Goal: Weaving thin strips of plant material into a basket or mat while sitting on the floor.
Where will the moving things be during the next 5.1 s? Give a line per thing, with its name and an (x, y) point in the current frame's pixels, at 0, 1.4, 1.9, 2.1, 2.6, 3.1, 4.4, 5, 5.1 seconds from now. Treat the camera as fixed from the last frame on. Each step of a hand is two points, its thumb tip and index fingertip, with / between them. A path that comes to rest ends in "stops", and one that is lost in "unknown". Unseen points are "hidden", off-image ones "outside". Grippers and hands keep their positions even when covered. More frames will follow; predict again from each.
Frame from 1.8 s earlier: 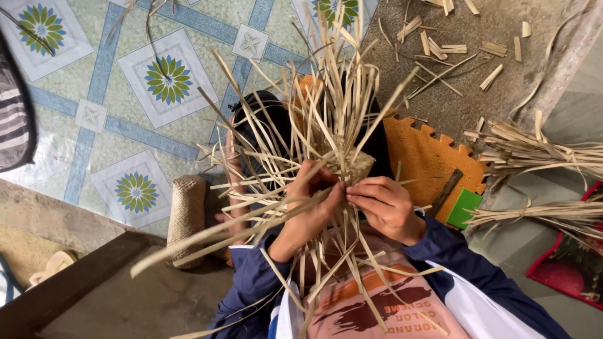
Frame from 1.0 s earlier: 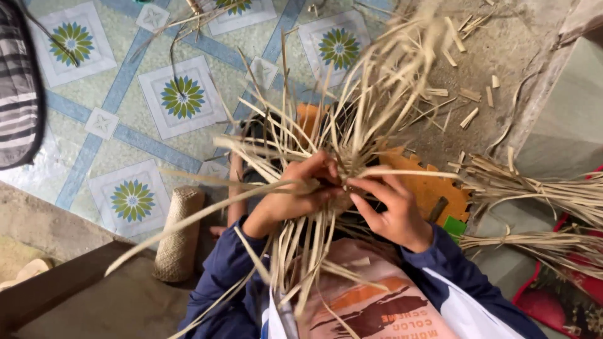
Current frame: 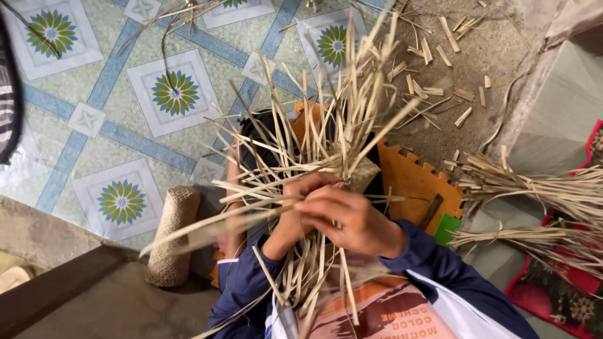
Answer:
left hand: (340, 196)/(342, 176) (335, 177)/(337, 182) (338, 180)/(335, 184) (337, 179)/(331, 179) (343, 183)/(342, 183) (347, 186)/(333, 175) (343, 184)/(342, 176) (340, 189)/(330, 174) (338, 188)/(328, 174)
right hand: (306, 214)/(299, 208) (340, 175)/(343, 173) (344, 191)/(340, 190) (347, 198)/(341, 185) (343, 171)/(348, 177) (341, 177)/(343, 167) (351, 180)/(352, 180) (338, 215)/(336, 211) (342, 228)/(335, 223)

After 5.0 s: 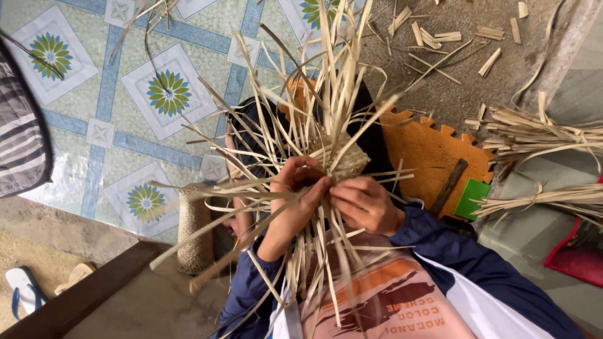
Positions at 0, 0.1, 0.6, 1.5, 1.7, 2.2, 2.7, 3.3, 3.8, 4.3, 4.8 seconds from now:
left hand: (331, 179)/(319, 164) (329, 178)/(316, 165) (338, 175)/(326, 157) (335, 178)/(330, 169) (335, 179)/(331, 170) (332, 172)/(330, 166) (322, 177)/(324, 171) (327, 180)/(324, 171) (329, 179)/(328, 162) (331, 178)/(321, 161) (330, 176)/(312, 166)
right hand: (333, 206)/(332, 201) (340, 219)/(335, 213) (339, 168)/(339, 162) (340, 170)/(342, 160) (341, 163)/(341, 165) (339, 177)/(331, 169) (351, 172)/(351, 163) (327, 174)/(332, 163) (332, 168)/(339, 167) (335, 189)/(331, 188) (337, 202)/(328, 176)

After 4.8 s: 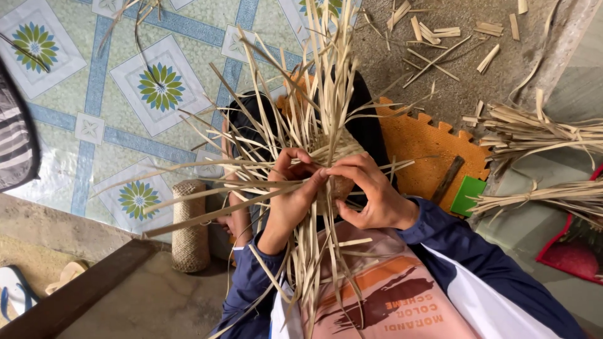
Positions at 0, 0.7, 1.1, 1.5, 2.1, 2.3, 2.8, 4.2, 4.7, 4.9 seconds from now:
partly woven basket with loose strips: (332, 160) (332, 159) (330, 162) (331, 166) (333, 164) (335, 164) (337, 160) (311, 152) (322, 147) (318, 141)
left hand: (328, 171)/(310, 161) (328, 172)/(315, 165) (329, 175)/(321, 170) (336, 179)/(328, 163) (331, 175)/(321, 164) (330, 175)/(318, 165) (326, 173)/(308, 162) (274, 150)/(256, 147) (312, 156)/(309, 158) (304, 144)/(300, 153)
right hand: (335, 198)/(326, 170) (335, 191)/(329, 168) (340, 165)/(334, 167) (331, 156)/(333, 160) (336, 163)/(349, 120) (334, 155)/(351, 119) (342, 196)/(331, 192) (296, 210)/(292, 195) (297, 218)/(289, 208) (326, 225)/(310, 220)

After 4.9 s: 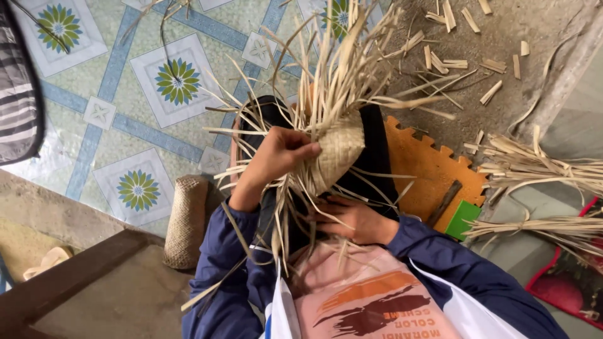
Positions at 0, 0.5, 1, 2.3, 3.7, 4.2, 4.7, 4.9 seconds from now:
partly woven basket with loose strips: (332, 149) (331, 144) (328, 161) (336, 162) (342, 158) (341, 158) (340, 164) (341, 164)
left hand: (318, 150)/(312, 159) (317, 142)/(309, 150) (333, 167)/(324, 163) (345, 168)/(335, 165) (330, 164)/(332, 173) (333, 176)/(325, 174) (335, 179)/(321, 169) (335, 180)/(323, 167)
right hand: (329, 233)/(314, 226) (373, 158)/(375, 150) (342, 155)/(335, 150) (357, 152)/(348, 150) (336, 182)/(334, 179) (337, 188)/(331, 185) (340, 177)/(338, 179) (338, 167)/(337, 171)

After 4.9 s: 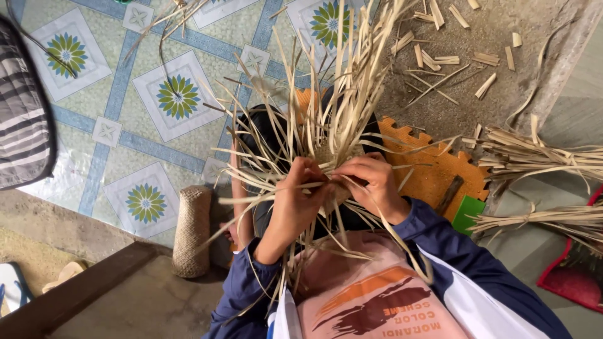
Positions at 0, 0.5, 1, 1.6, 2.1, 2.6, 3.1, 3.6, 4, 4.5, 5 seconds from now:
partly woven basket with loose strips: (334, 168) (333, 170) (336, 171) (337, 169) (336, 169) (331, 169) (324, 175) (324, 174) (332, 169) stops
left hand: (330, 184)/(317, 172) (329, 183)/(317, 175) (326, 184)/(315, 180) (332, 186)/(317, 172) (331, 171)/(310, 152) (320, 172)/(301, 160) (325, 180)/(305, 168) (326, 186)/(307, 190) (330, 186)/(328, 179) (330, 184)/(328, 174) (326, 181)/(326, 187)
right hand: (333, 171)/(331, 175) (336, 175)/(338, 172) (350, 188)/(349, 189) (343, 213)/(330, 208) (375, 183)/(373, 176) (360, 161)/(357, 157) (327, 173)/(324, 170) (336, 183)/(337, 178) (317, 210)/(313, 211) (336, 176)/(331, 174) (323, 174)/(330, 173)

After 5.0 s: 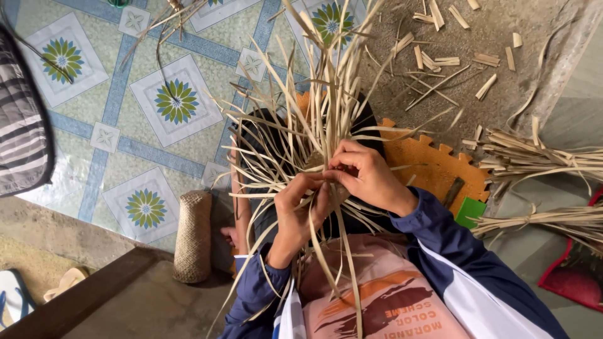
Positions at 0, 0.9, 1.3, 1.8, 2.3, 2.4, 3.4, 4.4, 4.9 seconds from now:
left hand: (326, 182)/(326, 188) (325, 182)/(317, 183) (327, 185)/(321, 179) (326, 186)/(319, 175) (333, 192)/(318, 169) (335, 194)/(320, 173) (335, 195)/(340, 190) (333, 186)/(333, 196) (328, 187)/(328, 199)
right hand: (323, 175)/(330, 173) (330, 205)/(326, 184) (330, 174)/(329, 175) (330, 173)/(343, 150) (341, 212)/(330, 210) (348, 210)/(339, 215) (343, 182)/(351, 177) (337, 173)/(338, 168) (335, 187)/(341, 191)

